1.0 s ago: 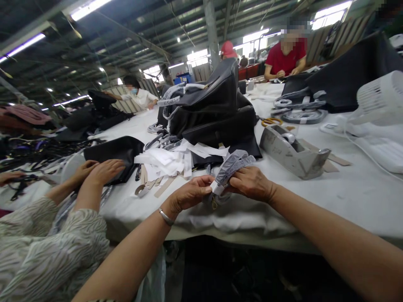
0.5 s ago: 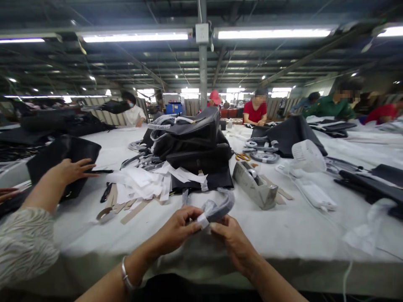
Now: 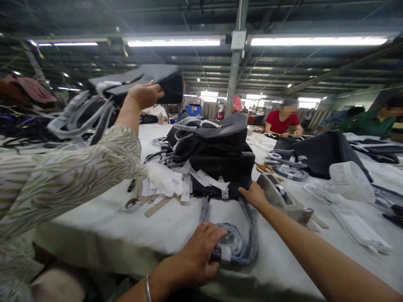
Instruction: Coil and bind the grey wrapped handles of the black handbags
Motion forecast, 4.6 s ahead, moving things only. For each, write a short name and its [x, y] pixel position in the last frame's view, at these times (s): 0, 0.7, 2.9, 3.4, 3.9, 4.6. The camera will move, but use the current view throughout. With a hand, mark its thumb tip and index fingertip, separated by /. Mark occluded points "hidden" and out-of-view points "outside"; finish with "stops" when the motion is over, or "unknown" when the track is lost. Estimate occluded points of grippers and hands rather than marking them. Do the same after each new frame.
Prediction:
black handbag with grey wrapped handles: [219, 133] [219, 133] [219, 133] [231, 115] [231, 122] hidden
left hand: [211, 266]/[228, 239] [212, 203]/[215, 194] [207, 134]/[209, 116] [208, 135]/[210, 133] [209, 134]/[210, 134] [213, 141]/[214, 140]
right hand: [240, 188]/[250, 183] [236, 185]/[238, 184] unknown

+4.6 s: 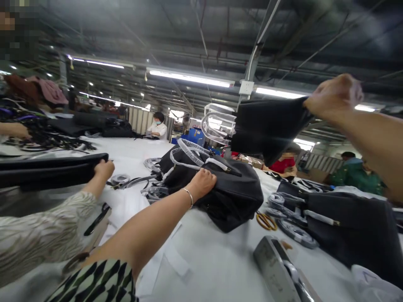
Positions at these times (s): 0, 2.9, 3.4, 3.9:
black handbag with grey wrapped handles: hidden [31, 278] [11, 280] outside
black handbag with grey wrapped handles: [224, 186] [189, 202] [199, 212] [207, 220]
left hand: [211, 180]/[212, 178] outside/[188, 299] outside [163, 267]/[161, 267]

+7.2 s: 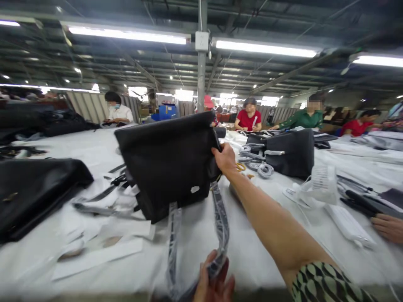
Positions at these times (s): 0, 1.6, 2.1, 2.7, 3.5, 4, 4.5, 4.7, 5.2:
black handbag with grey wrapped handles: [171, 164] [221, 167] [200, 172] stops
coiled grey wrapped strap: [265, 170] hidden [268, 169] [258, 156] [210, 228] [210, 228] [199, 239] [208, 238] [203, 228]

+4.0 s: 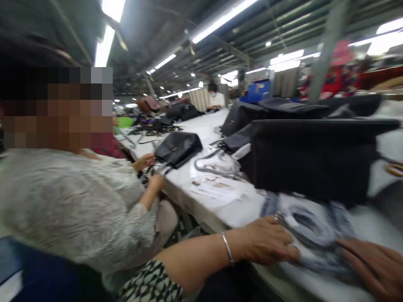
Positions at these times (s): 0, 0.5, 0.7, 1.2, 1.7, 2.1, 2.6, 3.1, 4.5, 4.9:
coiled grey wrapped strap: [307, 225] [288, 226] [303, 233] [294, 217] [303, 247] [303, 224] [301, 242] [307, 243] [314, 249] [312, 248]
left hand: [287, 260]/[292, 257] [302, 274]/[295, 257] [313, 275]/[294, 253] [303, 261]/[293, 257] [304, 264]/[300, 252] [300, 263]/[297, 254] [298, 263]/[303, 243] [331, 294]/[311, 252] [328, 290]/[307, 261] [330, 293]/[308, 262]

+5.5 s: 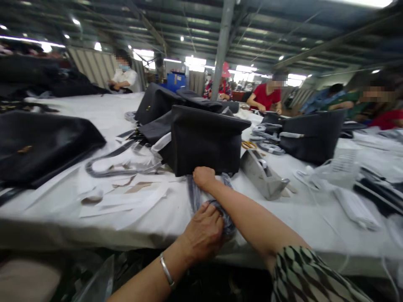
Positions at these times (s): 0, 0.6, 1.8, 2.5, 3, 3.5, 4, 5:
coiled grey wrapped strap: [218, 214] [219, 212] hidden hidden hidden [200, 225] [209, 219] [220, 213]
brown cardboard strip: hidden hidden [120, 193] [110, 154] [126, 155] [166, 206] [207, 228] [273, 264]
left hand: [228, 237]/[221, 226] [227, 237]/[221, 224] [135, 192]/[131, 189] [102, 162]/[103, 156] [118, 168]/[102, 167] [153, 201]/[171, 215] [203, 243]/[203, 261] [220, 246]/[222, 215]
right hand: [194, 173]/[197, 176] [282, 164]/[279, 168] [157, 181]/[157, 182] [151, 192]/[151, 189] [141, 166]/[140, 169] [165, 192]/[167, 193] [210, 218]/[205, 221] [263, 243]/[252, 236]

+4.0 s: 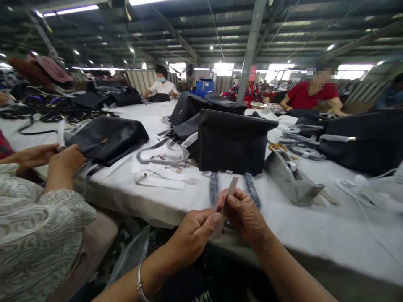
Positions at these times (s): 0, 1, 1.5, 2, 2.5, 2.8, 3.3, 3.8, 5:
coiled grey wrapped strap: [228, 204] [239, 206] [237, 207] [243, 197] [246, 195] [245, 202] [243, 207] [243, 207] [241, 201]
brown cardboard strip: [225, 206] [292, 261] [275, 260] [264, 254] [253, 229] [250, 231] [245, 232] [245, 232] hidden
left hand: [221, 217]/[221, 234] [237, 235]/[241, 209] [234, 226]/[238, 211] [236, 214]/[239, 208] [239, 209]/[240, 204] [234, 211]/[237, 209] [236, 214]/[242, 211] [237, 217]/[244, 198] [237, 199]/[238, 199]
right hand: [228, 198]/[224, 202] [282, 239]/[271, 233] [269, 241]/[258, 235] [256, 236]/[248, 236] [240, 203]/[236, 202] [254, 224]/[247, 219] [246, 201]/[239, 201] [248, 203]/[241, 203] [249, 242]/[242, 240]

